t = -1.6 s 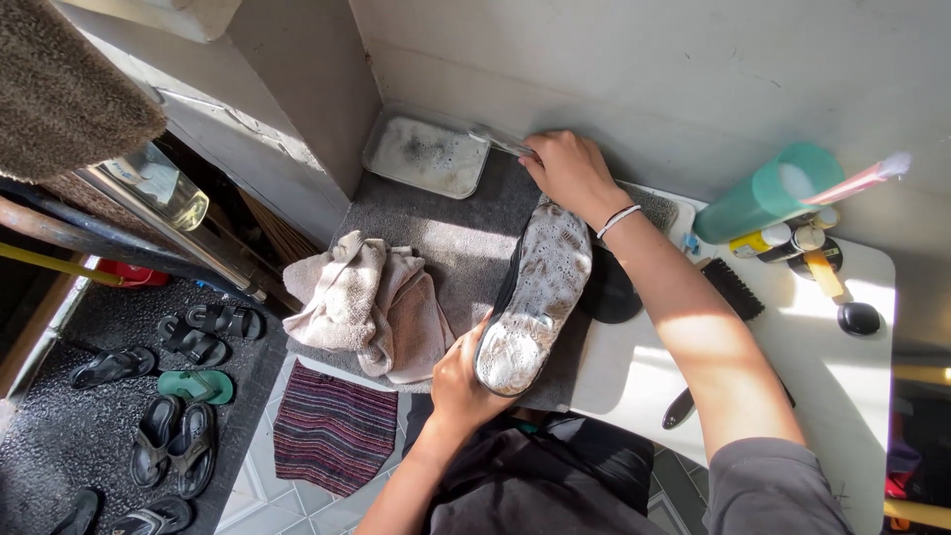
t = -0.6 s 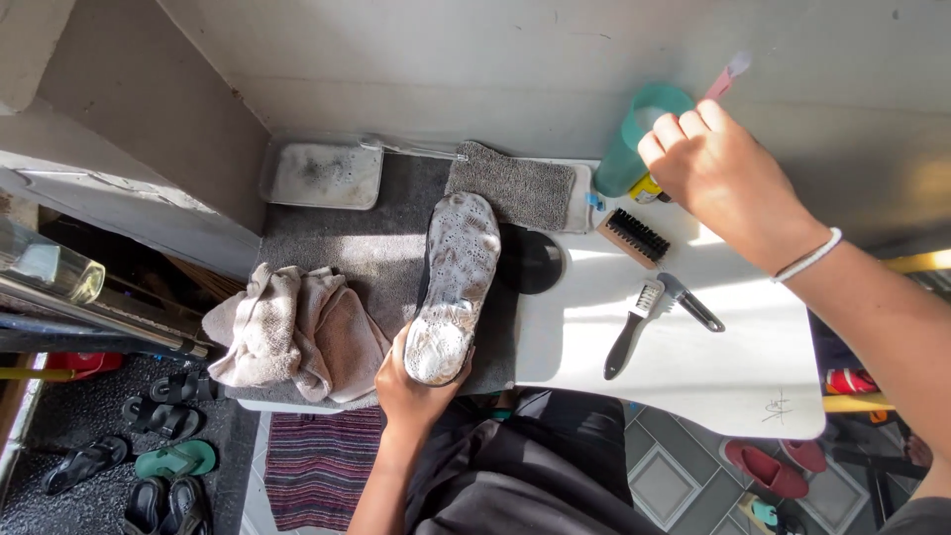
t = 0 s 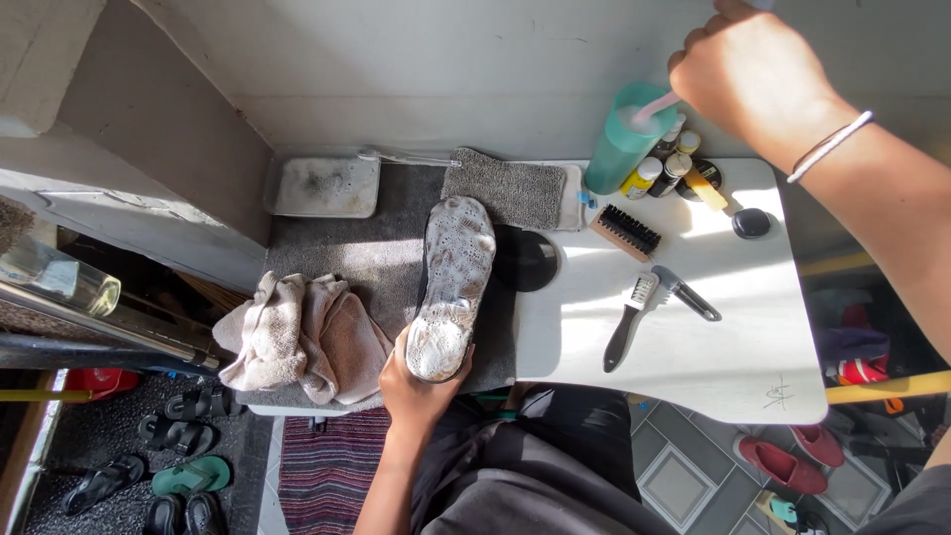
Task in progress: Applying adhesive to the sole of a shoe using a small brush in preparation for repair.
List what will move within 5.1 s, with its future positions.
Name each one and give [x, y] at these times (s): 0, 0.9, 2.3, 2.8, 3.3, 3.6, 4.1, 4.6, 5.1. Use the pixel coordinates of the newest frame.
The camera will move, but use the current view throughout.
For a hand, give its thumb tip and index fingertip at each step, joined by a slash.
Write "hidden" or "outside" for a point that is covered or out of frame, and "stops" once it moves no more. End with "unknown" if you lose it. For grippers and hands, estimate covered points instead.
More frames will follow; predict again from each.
black shoe with foamy white sole: [449, 288] [450, 287] [448, 287] [444, 285] [444, 281] [448, 281] [436, 290] [420, 316] [430, 315]
pink long-handled brush: [661, 103] [720, 93] [692, 76] [688, 130] [506, 294] [514, 292] [523, 227] [496, 248] [500, 264]
left hand: [468, 351]/[415, 324] [470, 351]/[416, 325] [468, 349]/[408, 318] [462, 346]/[409, 319] [464, 353]/[411, 322] [468, 357]/[414, 325] [462, 356]/[407, 327] [446, 382]/[386, 358] [451, 388]/[394, 352]
right hand: [739, 79]/[719, 88] [761, 76]/[800, 96] [736, 63]/[751, 58] [738, 134]/[732, 132] [540, 302]/[523, 286] [547, 300]/[528, 283] [547, 233]/[535, 227] [516, 252]/[503, 247] [514, 271]/[503, 264]

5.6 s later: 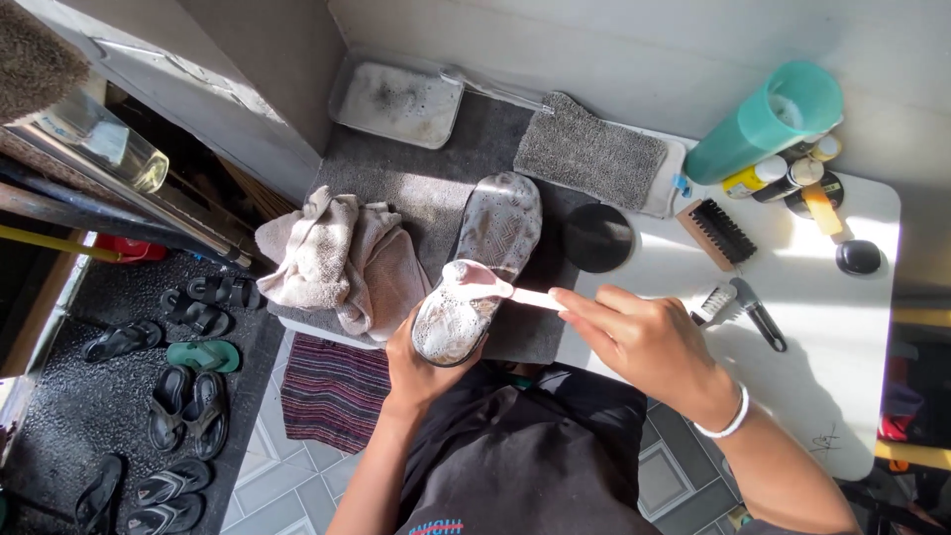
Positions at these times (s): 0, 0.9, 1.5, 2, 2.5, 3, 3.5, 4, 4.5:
pink long-handled brush: [541, 299] [598, 202] [581, 203] [570, 249] [557, 263] [572, 228] [567, 217] [562, 277] [570, 274]
right hand: [577, 311]/[558, 301] [611, 215]/[603, 205] [591, 216]/[594, 217] [589, 265]/[586, 266] [584, 279]/[570, 270] [581, 247]/[571, 235] [580, 229]/[573, 218] [588, 293]/[574, 281] [591, 295]/[578, 284]

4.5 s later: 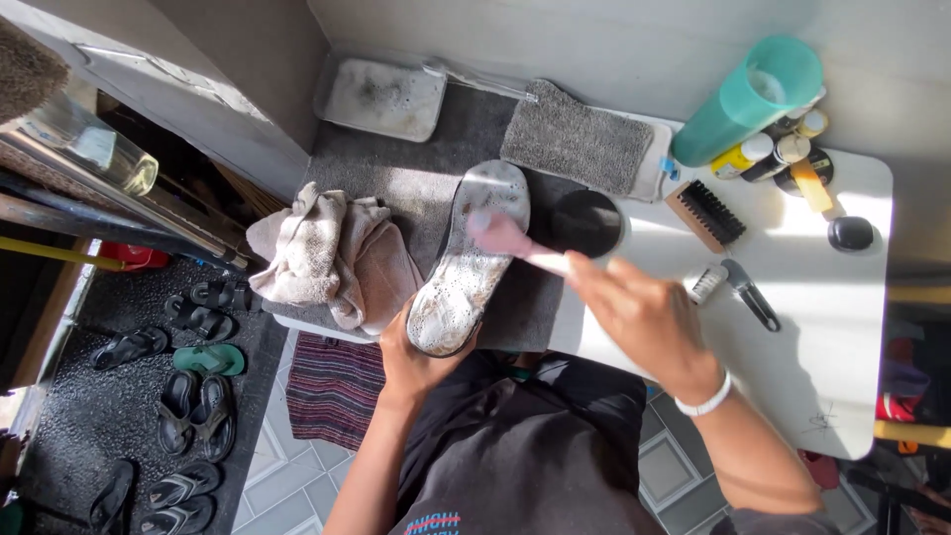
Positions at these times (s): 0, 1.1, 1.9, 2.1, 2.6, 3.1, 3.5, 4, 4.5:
pink long-handled brush: [557, 262] [541, 289] [516, 303] [508, 357] [532, 343] [530, 322] [547, 268] [560, 251] [544, 262]
right hand: [578, 282]/[565, 271] [565, 302]/[553, 291] [551, 313]/[530, 302] [544, 366]/[518, 353] [560, 352]/[538, 334] [561, 331]/[534, 318] [569, 280]/[556, 263] [581, 267]/[573, 262] [573, 272]/[551, 261]

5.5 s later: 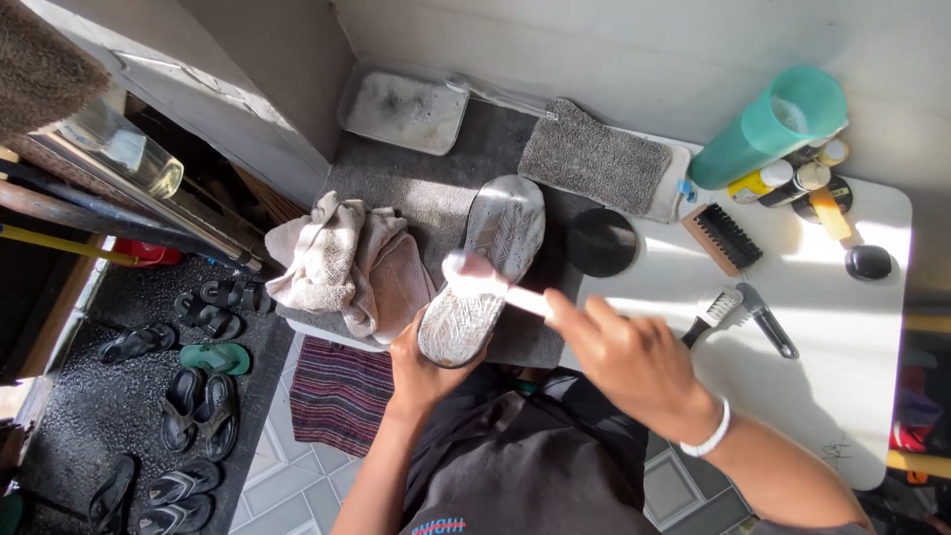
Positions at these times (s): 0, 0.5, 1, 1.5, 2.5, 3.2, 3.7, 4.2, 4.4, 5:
pink long-handled brush: [533, 302] [544, 301] [602, 228] [554, 336] [516, 357] [532, 332] [549, 266] [584, 232] [529, 349] [513, 349]
right hand: [569, 317]/[541, 302] [577, 319]/[549, 299] [616, 239]/[616, 231] [580, 349]/[574, 330] [552, 366]/[520, 348] [560, 349]/[554, 331] [566, 285]/[566, 275] [590, 242]/[602, 240] [554, 368]/[547, 345] [544, 358]/[524, 344]

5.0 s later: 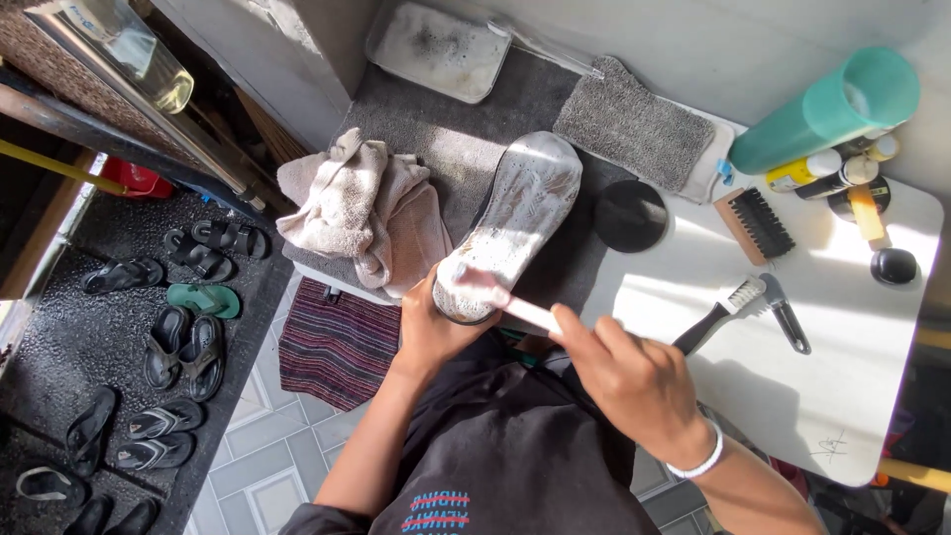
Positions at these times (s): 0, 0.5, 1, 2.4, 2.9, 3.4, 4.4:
pink long-handled brush: [539, 317] [551, 292] [565, 260] [553, 316] [566, 301] [589, 229] [627, 167]
right hand: [570, 329]/[551, 313] [579, 304]/[573, 291] [588, 274]/[581, 262] [580, 324]/[562, 310] [600, 318]/[581, 299] [616, 251]/[617, 249] [637, 182]/[653, 187]

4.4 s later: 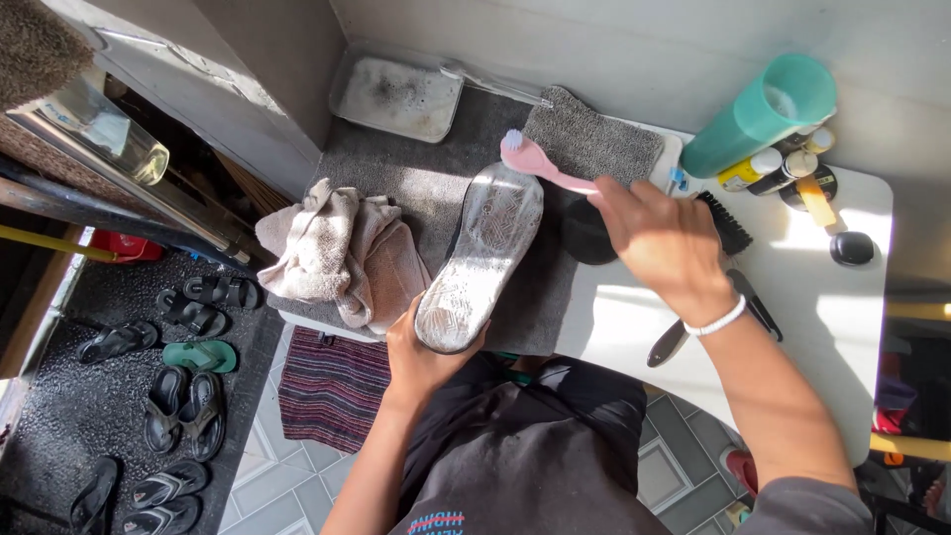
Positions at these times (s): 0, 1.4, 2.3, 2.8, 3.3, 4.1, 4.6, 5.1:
pink long-handled brush: [582, 186] [564, 235] [553, 286] [561, 280] [562, 280] [542, 306] [545, 295] [555, 262]
right hand: [593, 198]/[610, 201] [587, 257]/[582, 245] [580, 289]/[563, 273] [590, 294]/[578, 282] [583, 291]/[577, 279] [574, 310]/[552, 298] [569, 304]/[551, 294] [581, 270]/[569, 259]

